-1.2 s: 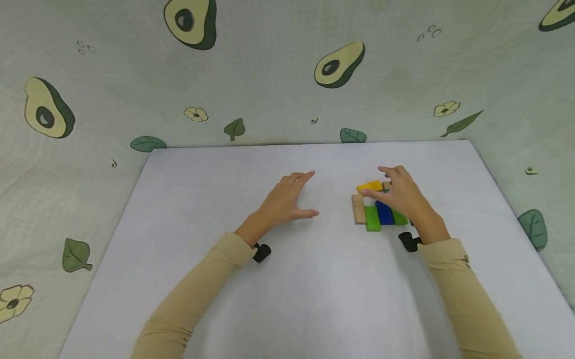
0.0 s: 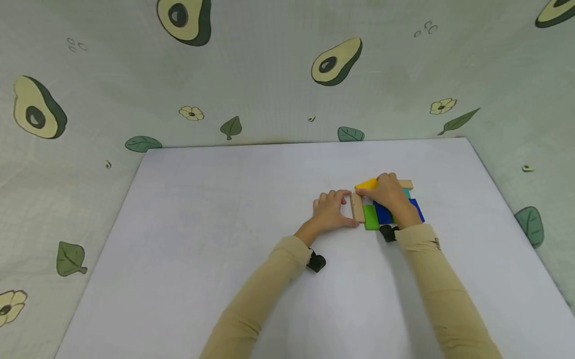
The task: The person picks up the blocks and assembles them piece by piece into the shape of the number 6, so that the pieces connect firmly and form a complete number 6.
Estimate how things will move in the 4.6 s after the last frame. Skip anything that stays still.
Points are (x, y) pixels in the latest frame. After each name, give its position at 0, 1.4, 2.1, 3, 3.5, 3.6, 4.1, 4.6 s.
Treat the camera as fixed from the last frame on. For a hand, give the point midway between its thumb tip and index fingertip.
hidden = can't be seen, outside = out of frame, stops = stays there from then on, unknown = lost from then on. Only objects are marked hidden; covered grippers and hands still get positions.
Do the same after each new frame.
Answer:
yellow block: (367, 185) (365, 176) (342, 174) (301, 173) (297, 170) stops
plain wooden block: (358, 207) (352, 202) (317, 199) (285, 198) (283, 193) (283, 192) stops
left hand: (358, 209) (353, 204) (317, 199) (284, 199) (282, 194) (282, 193) (282, 188) (282, 186)
right hand: (373, 187) (371, 177) (345, 173) (303, 173) (298, 169) stops

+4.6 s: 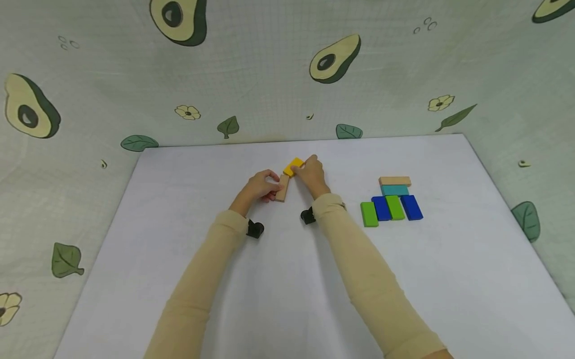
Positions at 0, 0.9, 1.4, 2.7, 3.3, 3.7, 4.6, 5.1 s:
green block: (369, 214) (369, 214) (369, 214) (369, 214) (369, 214) (369, 214) (366, 213) (350, 212)
right hand: (301, 165) (300, 163) (302, 160) (380, 210) (378, 219) (375, 223) (374, 222) (358, 221)

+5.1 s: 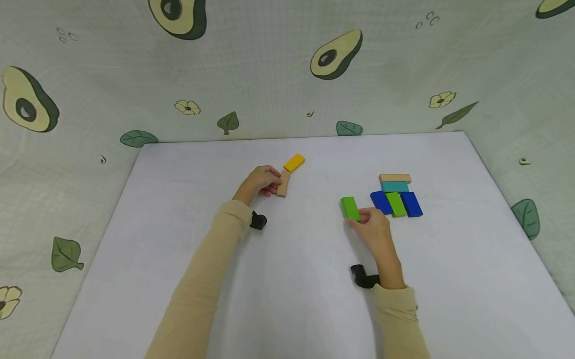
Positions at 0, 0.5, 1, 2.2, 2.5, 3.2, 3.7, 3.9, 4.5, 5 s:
green block: (350, 209) (332, 210) (321, 209) (293, 210) (289, 210) (286, 209) stops
right hand: (358, 218) (340, 219) (328, 219) (297, 219) (294, 219) (290, 218) (289, 216) stops

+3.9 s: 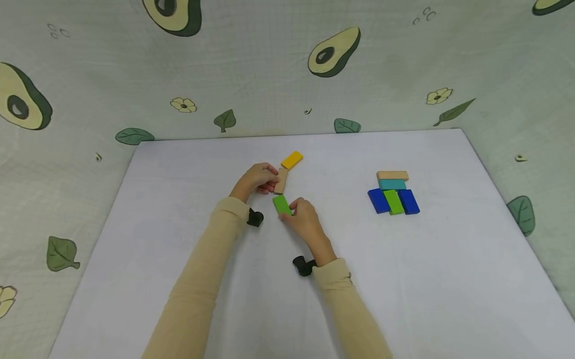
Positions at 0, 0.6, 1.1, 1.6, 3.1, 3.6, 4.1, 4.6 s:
right hand: (287, 213) (286, 212) (287, 210) (307, 204) (386, 204) (385, 206) (386, 206) (390, 205)

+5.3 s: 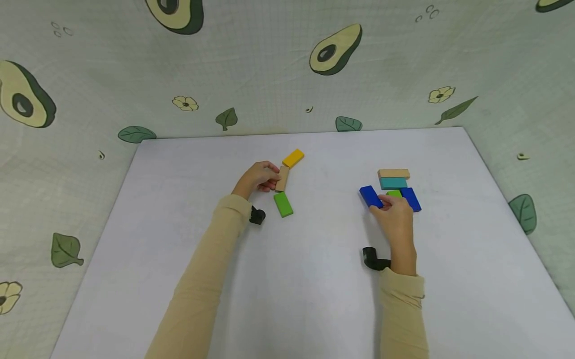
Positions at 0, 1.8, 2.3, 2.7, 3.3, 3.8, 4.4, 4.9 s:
blue block: (371, 197) (304, 223) (298, 223) (294, 224) stops
right hand: (380, 202) (309, 229) (302, 228) (298, 229) (300, 235) (302, 236) (299, 230) (297, 233)

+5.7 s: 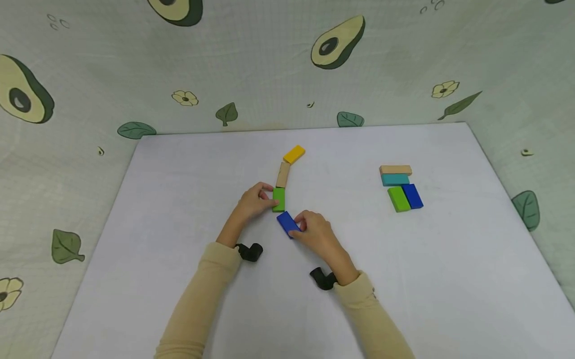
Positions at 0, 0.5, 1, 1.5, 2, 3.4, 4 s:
right hand: (294, 230) (291, 229) (290, 228) (290, 227) (293, 226) (399, 192) (422, 197)

